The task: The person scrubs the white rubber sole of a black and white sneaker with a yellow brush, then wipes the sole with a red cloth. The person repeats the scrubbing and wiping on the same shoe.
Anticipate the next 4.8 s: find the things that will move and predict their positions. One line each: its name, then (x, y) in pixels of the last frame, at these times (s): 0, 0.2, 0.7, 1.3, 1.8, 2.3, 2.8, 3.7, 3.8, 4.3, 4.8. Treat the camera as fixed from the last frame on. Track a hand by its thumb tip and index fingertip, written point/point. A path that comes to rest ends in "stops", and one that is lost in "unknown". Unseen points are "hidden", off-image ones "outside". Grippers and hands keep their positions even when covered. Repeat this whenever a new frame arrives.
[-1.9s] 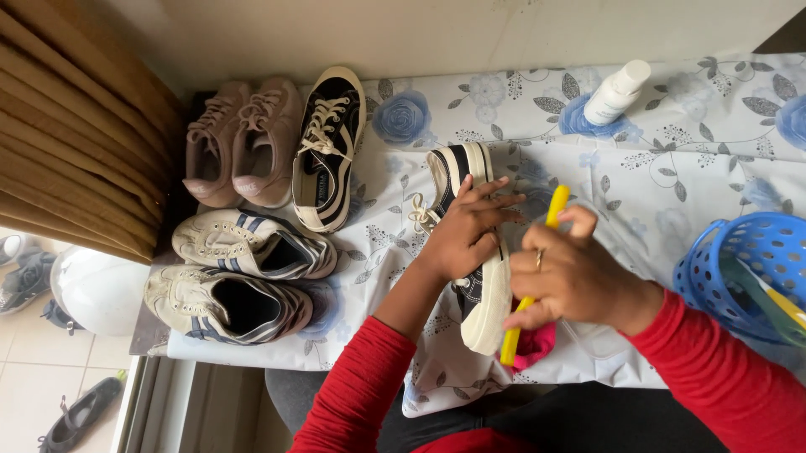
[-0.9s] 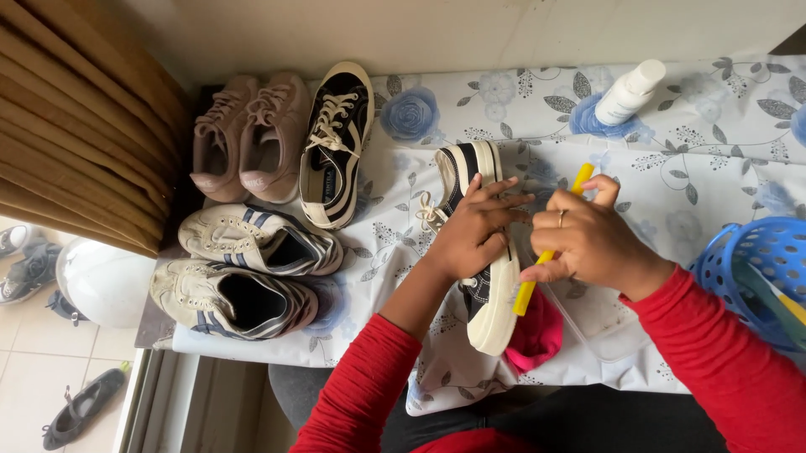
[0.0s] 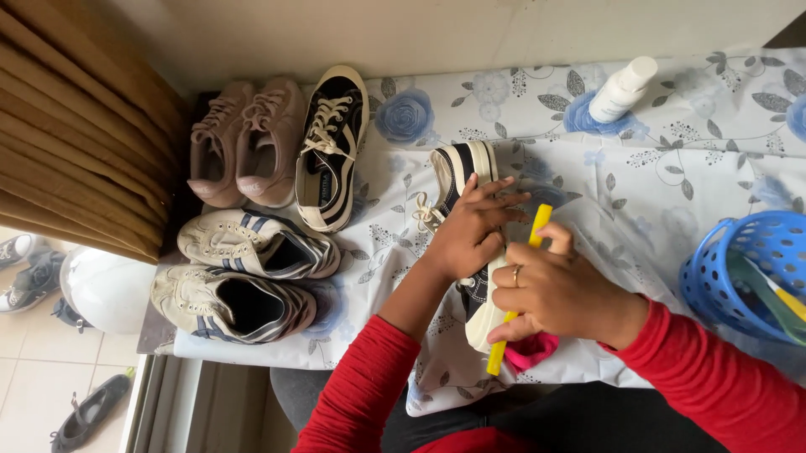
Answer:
yellow toothbrush: (519, 289) (545, 248) (530, 269) (534, 264) (518, 297) (525, 301) (558, 253) (564, 288) (553, 314) (573, 307) (567, 264)
right hand: (489, 343)/(518, 304) (514, 294)/(544, 261) (495, 313)/(527, 283) (502, 305)/(531, 275) (484, 346)/(517, 313) (482, 336)/(516, 319) (515, 291)/(548, 271) (518, 324)/(552, 312) (509, 350)/(544, 339) (520, 328)/(558, 331) (516, 286)/(556, 287)

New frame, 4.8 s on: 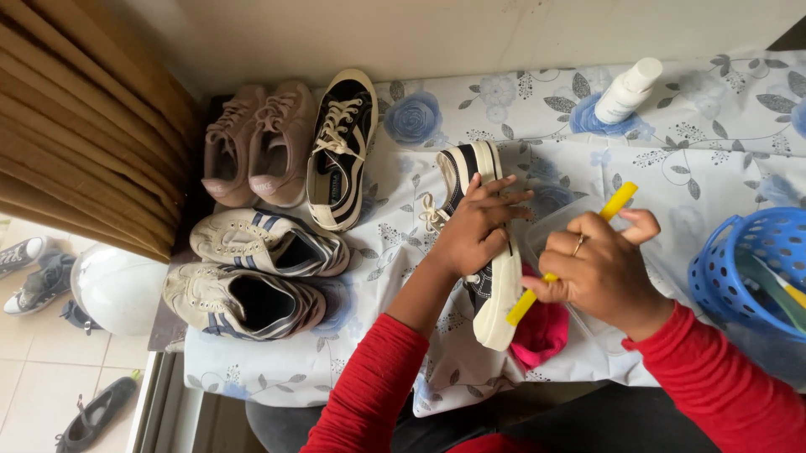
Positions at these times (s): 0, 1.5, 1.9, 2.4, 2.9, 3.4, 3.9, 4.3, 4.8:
yellow toothbrush: (570, 253) (585, 275) (609, 245) (595, 271) (591, 286) (589, 314) (583, 314) (577, 307) (580, 308)
right hand: (521, 275)/(560, 277) (537, 284)/(567, 292) (559, 244)/(585, 255) (582, 271)/(549, 246) (565, 280)/(541, 263) (548, 319)/(531, 291) (546, 314)/(532, 285) (545, 305)/(530, 276) (546, 305)/(530, 277)

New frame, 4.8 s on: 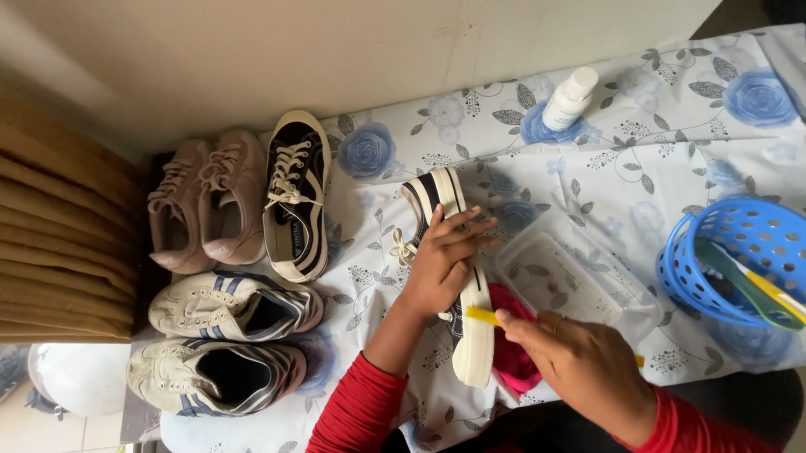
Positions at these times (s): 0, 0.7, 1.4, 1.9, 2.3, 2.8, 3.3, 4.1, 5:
yellow toothbrush: (555, 336) (565, 327) (556, 310) (563, 316) (559, 311) (554, 307) (528, 324) (550, 318) (545, 334)
right hand: (523, 337)/(501, 311) (530, 327)/(507, 311) (520, 311)/(495, 296) (528, 319)/(508, 298) (523, 311)/(503, 287) (520, 305)/(500, 280) (495, 326)/(478, 314) (519, 315)/(495, 302) (508, 334)/(485, 320)

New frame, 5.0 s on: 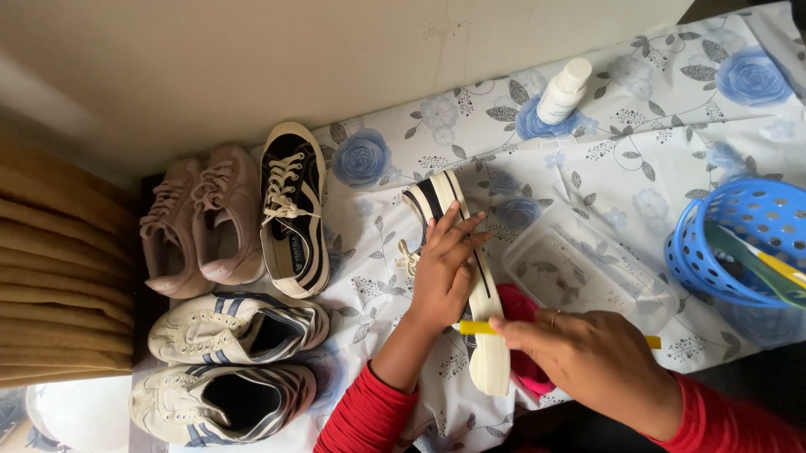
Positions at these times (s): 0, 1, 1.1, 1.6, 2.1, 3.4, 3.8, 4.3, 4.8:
yellow toothbrush: (560, 335) (590, 343) (597, 336) (616, 291) (595, 303) stops
red cloth: (528, 345) (528, 345) (528, 345) (528, 345) (528, 345) (531, 338) (511, 311) (520, 334) (517, 329)
left hand: (468, 261)/(493, 235) (466, 262)/(493, 238) (468, 258)/(493, 237) (474, 255)/(496, 245) (489, 269)/(496, 241) (486, 272)/(498, 243) (483, 265)/(495, 244) stops
right hand: (522, 337)/(497, 325) (557, 349)/(519, 330) (557, 346)/(528, 331) (603, 298)/(573, 270) (571, 306)/(574, 284) (516, 282)/(512, 285) (518, 329)/(498, 314) (518, 303)/(509, 299) (514, 363)/(486, 352)

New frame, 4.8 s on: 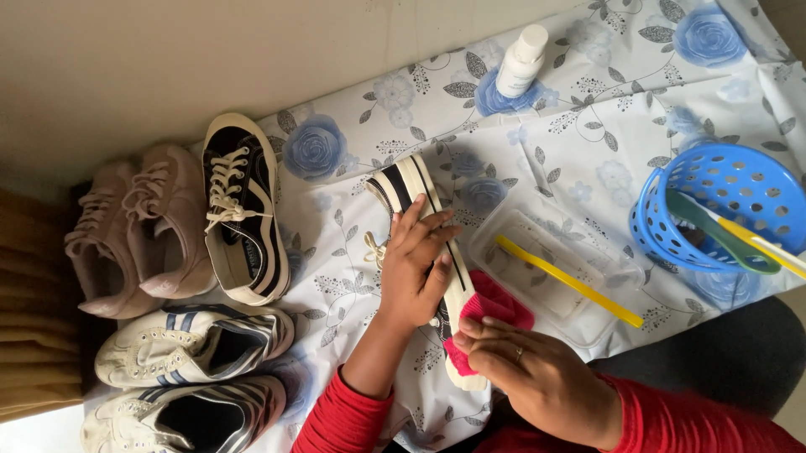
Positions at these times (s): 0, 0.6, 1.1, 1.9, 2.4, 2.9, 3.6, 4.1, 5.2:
red cloth: (489, 318) (498, 335) (496, 333) (499, 329) (499, 325) (491, 324) (489, 319) (500, 335) (514, 335)
right hand: (487, 354)/(458, 345) (499, 319)/(482, 306) (481, 397)/(474, 408) (493, 379)/(491, 395) (518, 294)/(513, 292) (495, 338)/(484, 349) (465, 354)/(460, 354) (487, 429)/(488, 434) (469, 371)/(473, 369)

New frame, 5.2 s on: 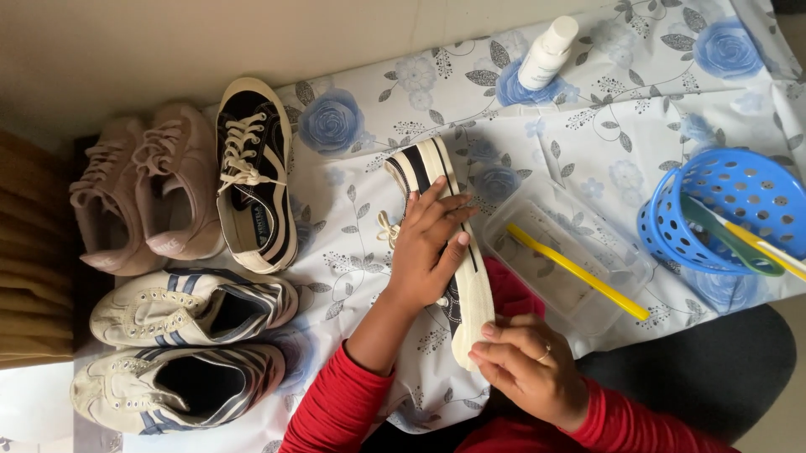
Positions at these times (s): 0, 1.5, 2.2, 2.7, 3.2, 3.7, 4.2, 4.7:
yellow toothbrush: (578, 272) (578, 272) (578, 272) (582, 271) (581, 267) (580, 278) (590, 293) (592, 293)
black and white sneaker: (446, 252) (449, 272) (446, 293) (448, 293) stops
left hand: (464, 234)/(478, 211) (465, 261)/(442, 211) (472, 289)/(450, 234) (477, 288)/(452, 233) stops
right hand: (475, 349)/(481, 346) (473, 372)/(479, 281) (560, 296)/(556, 254) (601, 283)/(566, 254) (596, 281)/(566, 253) (588, 298)/(569, 261) (580, 309)/(565, 274) (574, 313)/(567, 273)

